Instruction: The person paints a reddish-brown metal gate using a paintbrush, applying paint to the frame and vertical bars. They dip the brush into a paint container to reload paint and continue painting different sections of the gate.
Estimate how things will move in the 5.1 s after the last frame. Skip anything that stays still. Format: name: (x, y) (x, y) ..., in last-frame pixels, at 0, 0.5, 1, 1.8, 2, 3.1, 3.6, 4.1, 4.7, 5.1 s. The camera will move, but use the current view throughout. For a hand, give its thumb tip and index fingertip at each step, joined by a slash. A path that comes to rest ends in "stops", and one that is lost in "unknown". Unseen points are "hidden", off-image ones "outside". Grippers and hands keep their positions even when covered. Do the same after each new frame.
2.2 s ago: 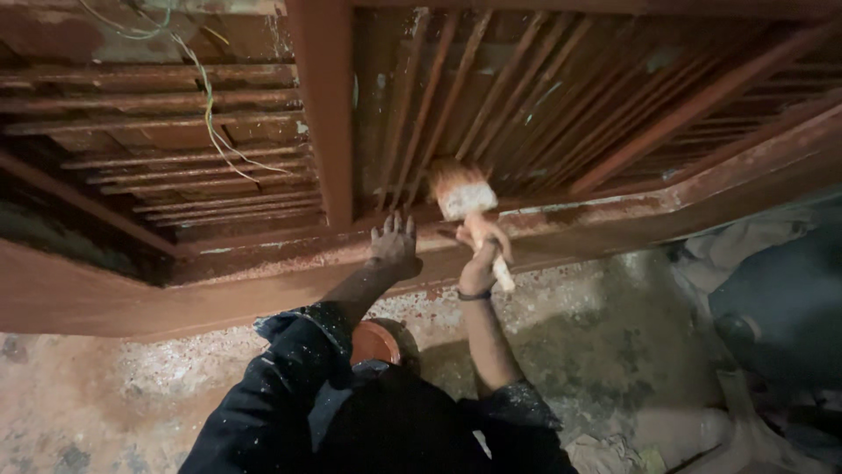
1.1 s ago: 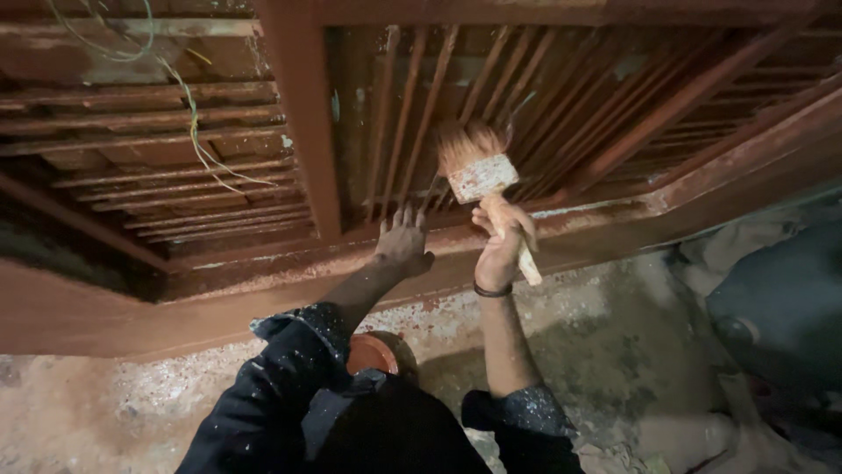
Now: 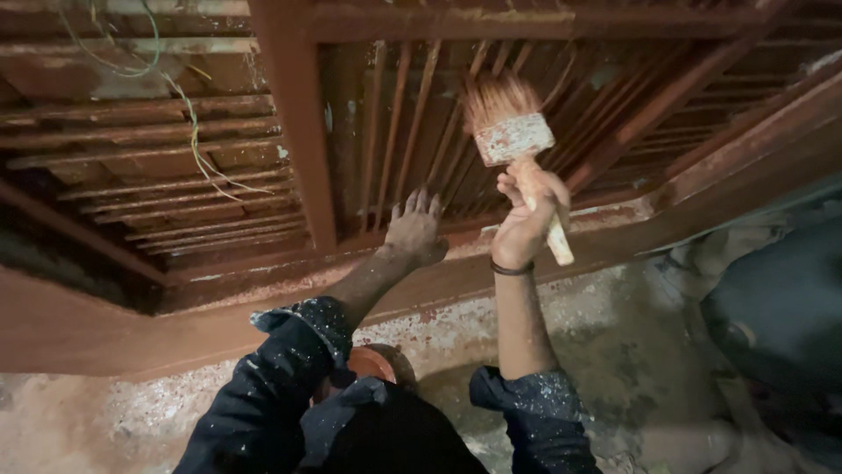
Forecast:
wide paintbrush with pale handle: (518, 151) (540, 121) (547, 114) (492, 188) (543, 125) (483, 198) (461, 219) (459, 236) (452, 230) (455, 240)
left hand: (443, 245)/(432, 193) (461, 231)/(445, 171) (462, 229)/(451, 169) (451, 237)/(440, 183) (453, 235)/(444, 179) (439, 262)/(427, 218) (431, 261)/(420, 218) (421, 267)/(411, 226) stops
right hand: (538, 196)/(534, 179) (562, 169)/(555, 153) (578, 161)/(570, 144) (526, 194)/(510, 182) (576, 174)/(570, 152) (508, 208)/(497, 199) (480, 225)/(475, 218) (471, 227)/(464, 222) (470, 232)/(466, 224) (469, 239)/(463, 234)

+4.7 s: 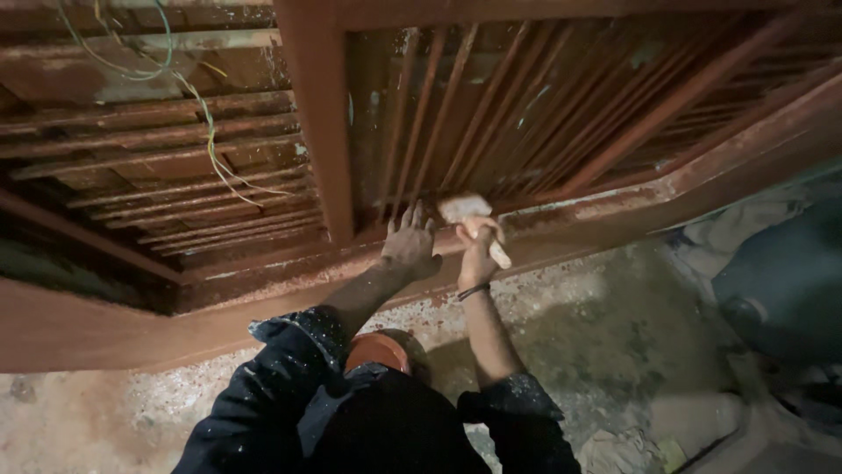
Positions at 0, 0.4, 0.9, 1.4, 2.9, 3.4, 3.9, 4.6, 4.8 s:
wide paintbrush with pale handle: (471, 219) (475, 229) (475, 224) (470, 230) (460, 239) (468, 232) (469, 239) (471, 238) (472, 230)
right hand: (490, 220)/(486, 212) (489, 228)/(482, 222) (496, 235)/(493, 224) (483, 228)/(473, 225) (478, 216)/(470, 220) (478, 227)/(468, 230) (479, 228)/(472, 229) stops

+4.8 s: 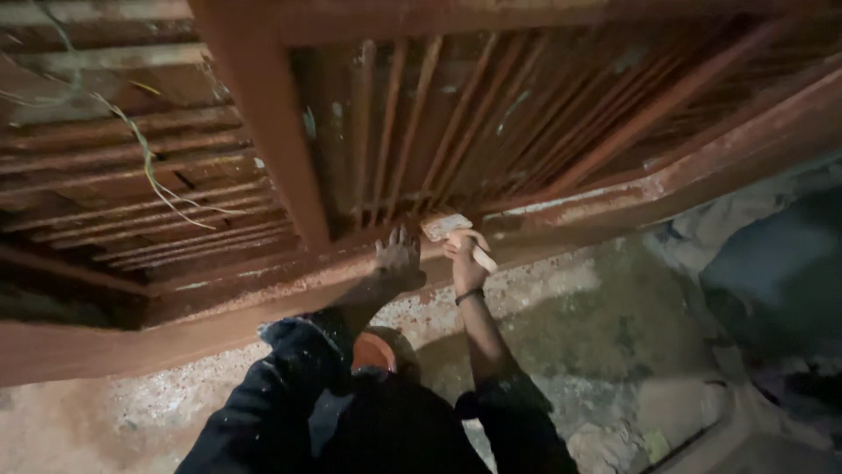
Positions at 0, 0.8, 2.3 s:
wide paintbrush with pale handle: (454, 234) (452, 232) (429, 246)
left hand: (426, 278)/(417, 232) (419, 272)/(411, 233) (402, 281)/(391, 233)
right hand: (464, 225)/(455, 227) (466, 233)/(455, 229) (443, 242)/(431, 241)

